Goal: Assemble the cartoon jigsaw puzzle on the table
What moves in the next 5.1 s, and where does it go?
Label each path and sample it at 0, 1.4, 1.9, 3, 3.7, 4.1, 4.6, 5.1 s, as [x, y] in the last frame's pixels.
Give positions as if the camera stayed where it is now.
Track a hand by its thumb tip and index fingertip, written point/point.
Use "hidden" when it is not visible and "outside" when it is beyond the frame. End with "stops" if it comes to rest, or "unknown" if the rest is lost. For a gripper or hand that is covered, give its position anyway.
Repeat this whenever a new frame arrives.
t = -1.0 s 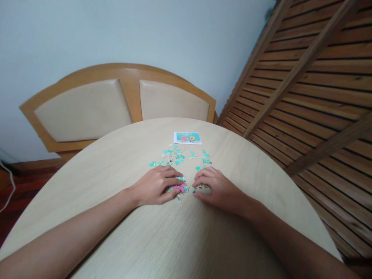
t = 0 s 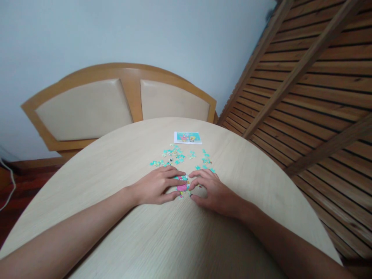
left hand: [180, 194]/[189, 186] [178, 193]/[188, 186] [179, 190]/[188, 184] [186, 215]/[199, 201] [179, 198]/[186, 195] [179, 199]/[186, 196] [180, 201]/[188, 199] [181, 204]/[189, 202]
right hand: [194, 197]/[192, 191] [196, 193]/[194, 188] [199, 197]/[195, 190] [199, 180]/[197, 174] [172, 157]/[169, 156] [186, 166]/[182, 166] [196, 180]/[194, 183] [195, 179]/[191, 177]

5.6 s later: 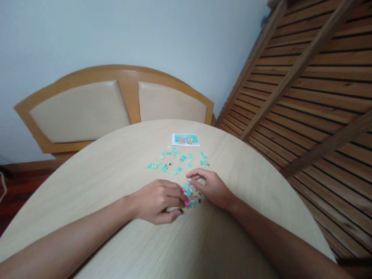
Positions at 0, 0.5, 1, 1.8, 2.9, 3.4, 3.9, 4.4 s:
partly assembled pink and turquoise puzzle section: [187, 198] [188, 199] [187, 198] [187, 198] [181, 196] [180, 197] [180, 193] [180, 193]
small turquoise patterned puzzle piece: [189, 180] [189, 181] [190, 180] [192, 180] [188, 181] [183, 188] [190, 199] [187, 199]
left hand: [181, 213]/[190, 212] [182, 213]/[190, 212] [181, 213]/[190, 212] [180, 213]/[190, 212] [180, 185]/[183, 183] [182, 185]/[179, 187] [180, 194]/[184, 192] [180, 193]/[183, 192]
right hand: [190, 180]/[186, 178] [191, 181]/[186, 178] [191, 181]/[187, 177] [195, 181]/[190, 172] [190, 186]/[186, 177] [182, 196]/[181, 185] [192, 206]/[191, 196] [189, 207]/[188, 196]

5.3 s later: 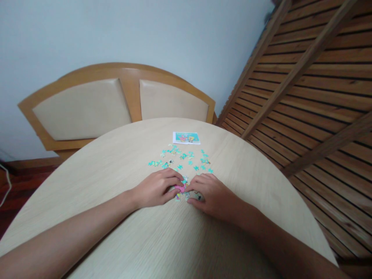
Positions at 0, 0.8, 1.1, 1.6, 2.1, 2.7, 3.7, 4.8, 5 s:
left hand: [180, 190]/[184, 189] [177, 182]/[182, 181] [162, 165]/[164, 158] [168, 166]/[167, 165] [169, 169]/[170, 167] [169, 169]/[170, 165] [153, 167]/[155, 163] [159, 159]/[160, 159] [165, 164]/[166, 162]

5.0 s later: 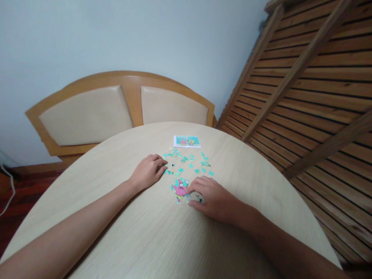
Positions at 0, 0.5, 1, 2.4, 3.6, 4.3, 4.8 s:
small turquoise and white puzzle piece: hidden hidden hidden hidden [179, 153] [175, 156] [184, 181]
left hand: [166, 167]/[167, 165] [166, 168]/[170, 169] [167, 167]/[170, 168] [172, 170]/[176, 165] [176, 158]/[179, 156] [173, 160]/[176, 162] [187, 184]/[182, 178]
right hand: [190, 204]/[187, 196] [190, 204]/[187, 196] [189, 204]/[187, 195] [189, 204]/[187, 195] [189, 204]/[187, 196] [189, 204]/[188, 197] [186, 194]/[187, 183]

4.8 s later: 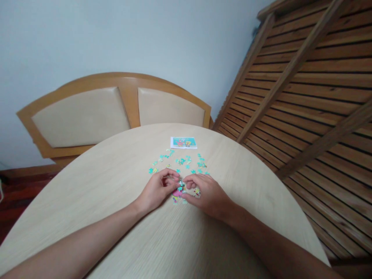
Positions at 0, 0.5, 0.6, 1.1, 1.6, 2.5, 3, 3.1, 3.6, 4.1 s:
partly assembled pink and turquoise puzzle section: [177, 193] [177, 193] [177, 193] [182, 192] [183, 192] [183, 192] [184, 191] stops
small turquoise and white puzzle piece: [180, 182] [182, 185] [186, 184] [188, 184] [188, 184] [186, 185] hidden hidden hidden hidden
left hand: [182, 185]/[179, 179] [181, 185]/[180, 180] [178, 186]/[182, 184] [180, 197]/[185, 201] [179, 198]/[184, 202] [180, 197]/[184, 200] [180, 197]/[183, 201] [180, 197]/[183, 201] [180, 197]/[184, 201] [179, 198]/[187, 195]
right hand: [182, 196]/[183, 185] [183, 192]/[180, 185] [186, 190]/[183, 181] [189, 189]/[186, 179] [187, 188]/[184, 179] [189, 188]/[183, 184] [205, 172]/[202, 167] [207, 170]/[203, 166] [210, 169]/[208, 166] [209, 169]/[208, 167]

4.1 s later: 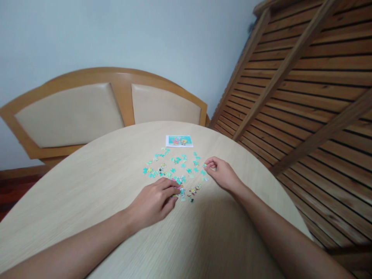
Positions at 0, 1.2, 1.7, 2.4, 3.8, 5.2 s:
partly assembled pink and turquoise puzzle section: [180, 188] [180, 189] [181, 189] [181, 191] [183, 195] [185, 198]
small turquoise puzzle piece: [189, 170] [189, 170] [188, 173] [188, 177] [194, 177] [189, 179]
left hand: [175, 197]/[182, 195] [177, 199]/[182, 197] [178, 199]/[182, 198] [178, 200]/[181, 200] [179, 205]/[182, 206] [180, 210]/[190, 205]
right hand: [206, 167]/[204, 166] [200, 166]/[198, 163] [188, 170]/[186, 158] [186, 181]/[183, 172] [194, 180]/[188, 177] [188, 177]/[185, 179]

